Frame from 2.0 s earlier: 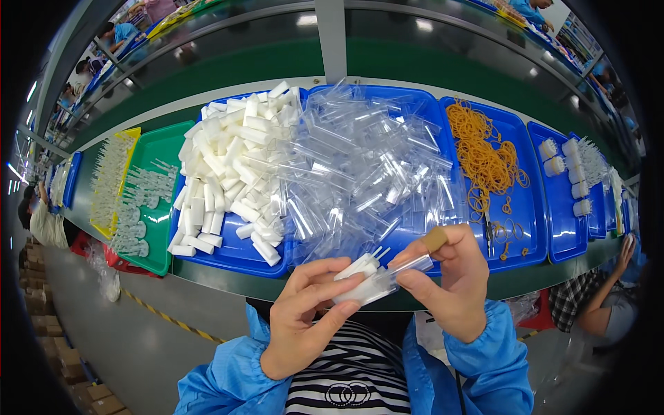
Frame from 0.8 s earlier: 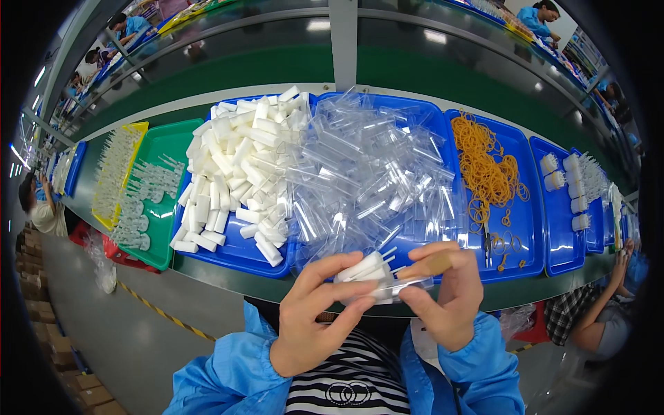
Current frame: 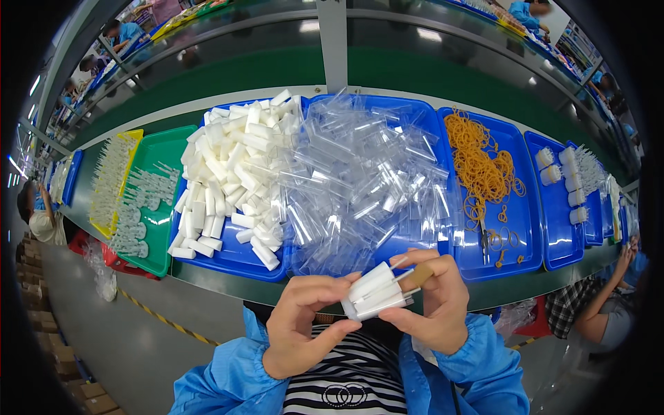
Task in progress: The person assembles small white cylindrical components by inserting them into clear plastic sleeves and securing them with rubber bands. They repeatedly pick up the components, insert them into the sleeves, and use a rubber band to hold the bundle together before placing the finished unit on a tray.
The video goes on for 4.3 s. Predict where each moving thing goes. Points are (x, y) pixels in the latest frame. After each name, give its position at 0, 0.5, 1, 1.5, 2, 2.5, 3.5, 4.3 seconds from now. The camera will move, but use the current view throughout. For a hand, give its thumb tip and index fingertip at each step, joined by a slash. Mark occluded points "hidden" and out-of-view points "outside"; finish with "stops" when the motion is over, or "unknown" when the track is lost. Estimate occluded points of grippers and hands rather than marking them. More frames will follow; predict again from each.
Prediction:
bundle of white cylindrical components: (373, 292) (369, 297) (321, 296) (353, 293) (359, 285) (355, 288) (367, 296) (352, 322)
clear plastic sleeve: hidden hidden hidden (425, 238) (398, 275) (382, 294) (376, 306) hidden
left hand: (357, 324)/(345, 294) (361, 326)/(361, 301) (313, 317)/(308, 295) (339, 313)/(342, 290) (348, 304)/(349, 282) (356, 302)/(355, 285) (352, 326)/(340, 298) (343, 335)/(353, 312)
right hand: (376, 317)/(401, 281) (381, 319)/(396, 285) (376, 259)/(383, 234) (414, 253)/(425, 210) (398, 284)/(412, 253) (388, 306)/(398, 284) (384, 310)/(396, 285) (392, 264)/(379, 252)

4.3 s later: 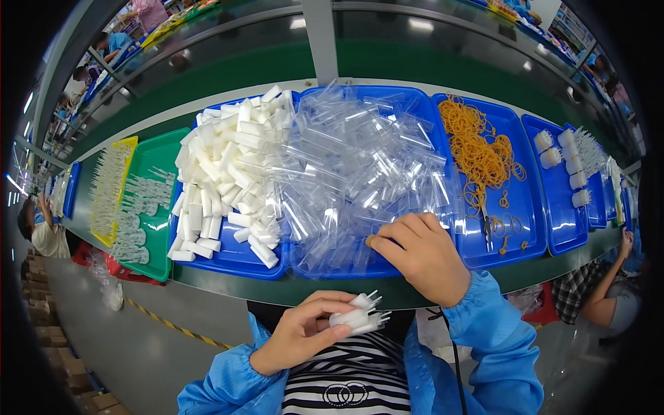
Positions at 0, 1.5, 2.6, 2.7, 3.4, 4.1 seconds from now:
bundle of white cylindrical components: (356, 316) (358, 283) (376, 273) (377, 273) (368, 296) (347, 298)
clear plastic sleeve: hidden (391, 277) (392, 271) (392, 272) (377, 300) hidden
left hand: (347, 331)/(356, 307) (355, 302)/(355, 278) (368, 302)/(376, 259) (370, 305)/(378, 261) (353, 313)/(354, 273) (339, 321)/(342, 287)
right hand: (394, 256)/(380, 244) (395, 288)/(406, 256) (371, 301)/(411, 227) (371, 301)/(409, 227) (365, 328)/(373, 262) (400, 248)/(388, 230)

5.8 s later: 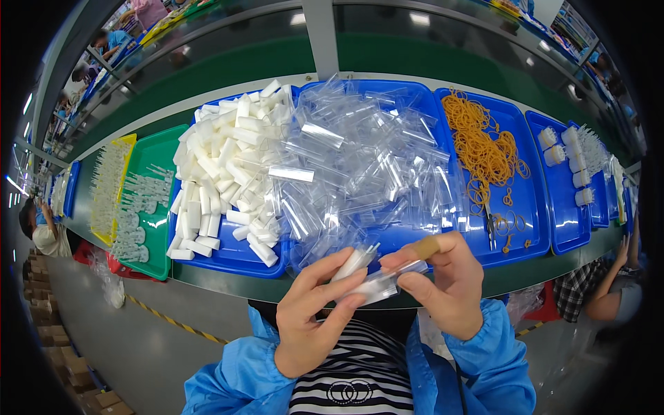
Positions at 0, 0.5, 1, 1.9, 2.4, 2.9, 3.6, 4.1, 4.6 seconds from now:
bundle of white cylindrical components: (362, 278) (381, 266) (380, 295) (367, 311) (354, 309) (327, 291) (280, 287) (363, 344) (372, 318)
orange rubber band: hidden hidden hidden (475, 203) (505, 197) (392, 302) (349, 281) (399, 276) (353, 319)
left hand: (362, 297)/(362, 272) (390, 318)/(383, 254) (365, 290)/(382, 272) (398, 338)/(387, 318) (388, 334)/(377, 318) (381, 302)/(361, 284) (331, 304)/(315, 285) (399, 347)/(393, 309) (398, 339)/(390, 267)
right hand: (394, 282)/(406, 255) (377, 287)/(407, 226) (372, 321)/(383, 259) (475, 206)/(479, 193) (513, 186)/(514, 187) (420, 319)/(422, 313) (456, 353)/(432, 318) (412, 327)/(416, 203) (432, 295)/(437, 257)

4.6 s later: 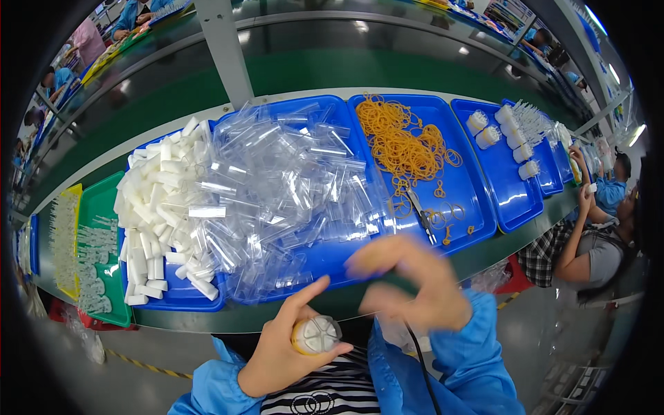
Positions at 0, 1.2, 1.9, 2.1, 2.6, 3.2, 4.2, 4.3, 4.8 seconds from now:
bundle of white cylindrical components: (316, 335) (319, 324) (326, 331) (327, 330) (327, 331) (326, 329) (345, 317) (342, 317) (329, 318)
orange rubber band: (298, 338) (308, 338) (313, 345) (314, 344) (315, 345) (315, 344) (342, 317) (339, 318) (326, 320)
black metal tweezers: (421, 216) (465, 184) (353, 282) (353, 288) (341, 285) (366, 276) (416, 218) stops
left hand: (348, 350)/(323, 284) (346, 342)/(340, 326) (354, 350)/(343, 333) (355, 349)/(344, 334) (355, 349)/(345, 336) (352, 349)/(346, 330) (334, 353)/(322, 297) (329, 349)/(320, 302) (331, 354)/(308, 297)
right hand: (365, 305)/(361, 268) (461, 191)/(455, 173) (349, 285)/(359, 266) (337, 307)/(350, 277) (334, 290)/(344, 268) (364, 274)/(378, 254) (357, 319)/(342, 279) (356, 320)/(341, 281) (348, 315)/(331, 277)

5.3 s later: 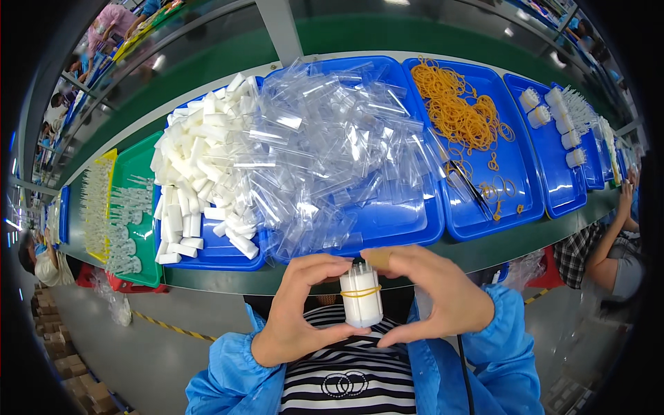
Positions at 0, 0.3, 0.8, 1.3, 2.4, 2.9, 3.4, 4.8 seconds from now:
bundle of white cylindrical components: (361, 296) (368, 305) (426, 263) (545, 135) (578, 201) (585, 192) stops
orange rubber band: (361, 293) (368, 301) (429, 265) (540, 136) hidden hidden hidden hidden
banded white bundle: (529, 100) (529, 100) (529, 100) (529, 100) (570, 159) (577, 158) stops
banded white bundle: (538, 116) (538, 116) (538, 116) (538, 116) (577, 174) stops
left hand: (364, 329)/(346, 267) (363, 330)/(350, 277) (391, 336)/(394, 264) (359, 305)/(363, 272) (361, 292)/(370, 272) (369, 296)/(376, 275) (356, 296)/(360, 283) (240, 295)/(227, 287)
right hand: (381, 335)/(374, 257) (377, 332)/(375, 274) (435, 272)/(436, 222) (534, 135)/(555, 117) (575, 173)/(585, 176) (594, 150)/(601, 158) (531, 75)/(540, 77) (299, 253)/(277, 239)

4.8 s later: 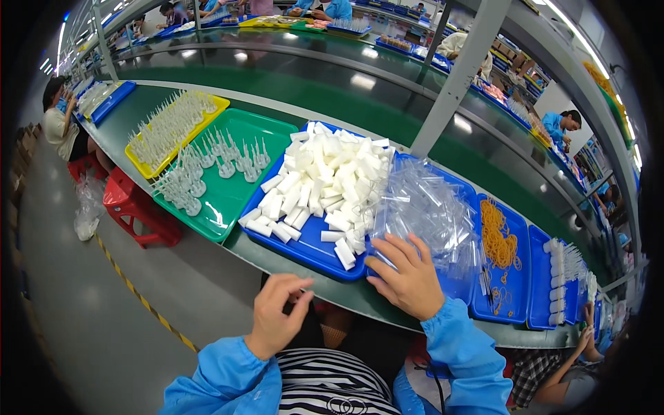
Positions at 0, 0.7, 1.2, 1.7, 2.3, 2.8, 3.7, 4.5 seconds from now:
left hand: (308, 294)/(308, 280) (405, 257)/(395, 209) (412, 275)/(425, 239) (416, 282)/(419, 234) (425, 286)/(438, 245) (420, 279)/(427, 247) (410, 222)/(406, 183) (372, 252)/(381, 227)
right hand: (376, 282)/(372, 264) (414, 292)/(416, 278) (417, 299)/(428, 282) (404, 205)/(410, 182) (444, 205)/(445, 194) (411, 166)/(410, 160) (441, 250)/(446, 229) (411, 337)/(405, 328)

